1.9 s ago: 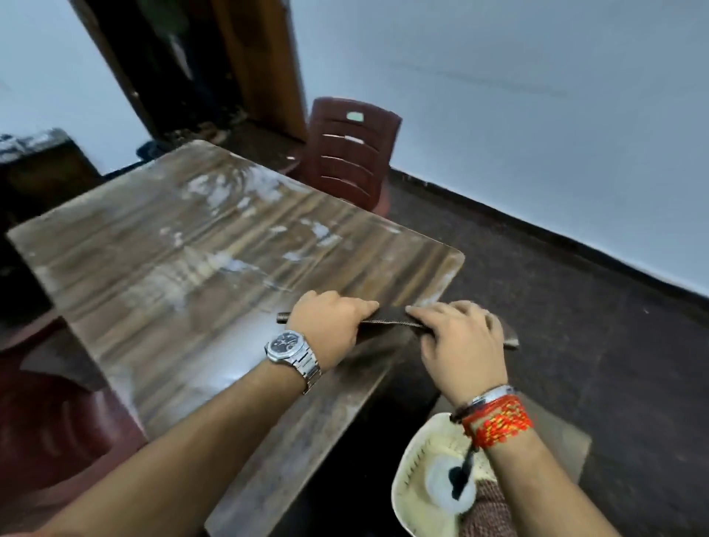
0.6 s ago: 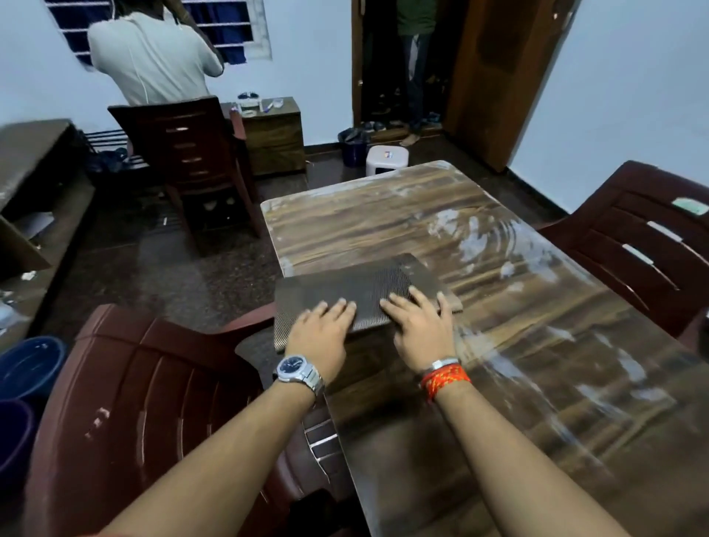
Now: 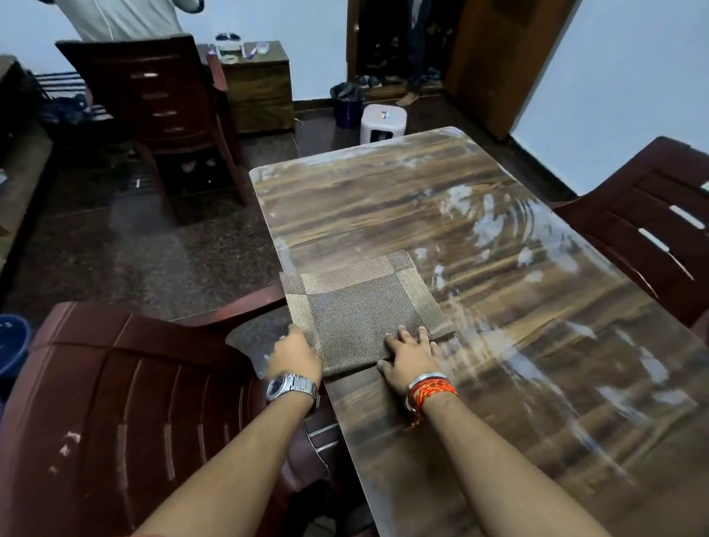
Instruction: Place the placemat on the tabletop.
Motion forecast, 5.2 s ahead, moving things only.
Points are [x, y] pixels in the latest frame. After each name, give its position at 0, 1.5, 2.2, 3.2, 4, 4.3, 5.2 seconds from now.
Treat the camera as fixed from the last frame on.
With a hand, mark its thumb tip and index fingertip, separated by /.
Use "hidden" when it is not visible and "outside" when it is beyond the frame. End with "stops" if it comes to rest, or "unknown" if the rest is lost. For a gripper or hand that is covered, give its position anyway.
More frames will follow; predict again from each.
brown woven placemat: [363, 313] [407, 383] [404, 373] [392, 373] stops
left hand: [308, 350]/[299, 340] [385, 390]/[370, 352] [389, 408]/[368, 341] [592, 507]/[605, 436] outside outside outside
right hand: [379, 360]/[385, 332] [380, 381]/[400, 347] [376, 371]/[401, 341] outside unknown

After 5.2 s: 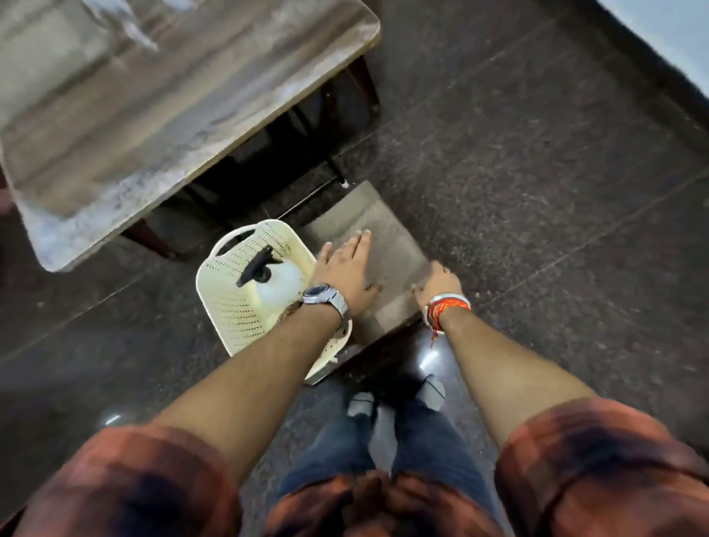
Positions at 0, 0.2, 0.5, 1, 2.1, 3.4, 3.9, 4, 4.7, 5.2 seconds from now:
brown woven placemat: [377, 260] [377, 263] [371, 267] [385, 225] outside outside outside outside outside outside
left hand: [380, 277]/[364, 223] [383, 268]/[354, 216] [380, 280]/[353, 230] [446, 160]/[398, 114] outside outside outside outside outside outside
right hand: [413, 288]/[428, 272] [412, 287]/[430, 269] [413, 280]/[429, 271] [416, 94]/[402, 83] outside outside outside outside outside outside

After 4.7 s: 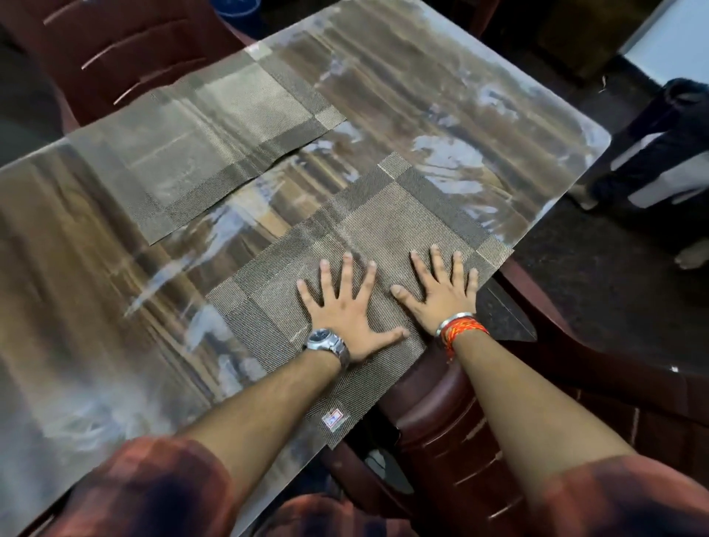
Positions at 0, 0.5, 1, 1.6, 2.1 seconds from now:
left hand: [411, 326]/[372, 258] [404, 374]/[387, 305] [405, 372]/[387, 304] [381, 279]/[367, 235] [384, 297]/[368, 224]
right hand: [396, 287]/[415, 251] [394, 301]/[417, 263] [394, 295]/[417, 258] [362, 312]/[394, 273] [369, 315]/[422, 264]

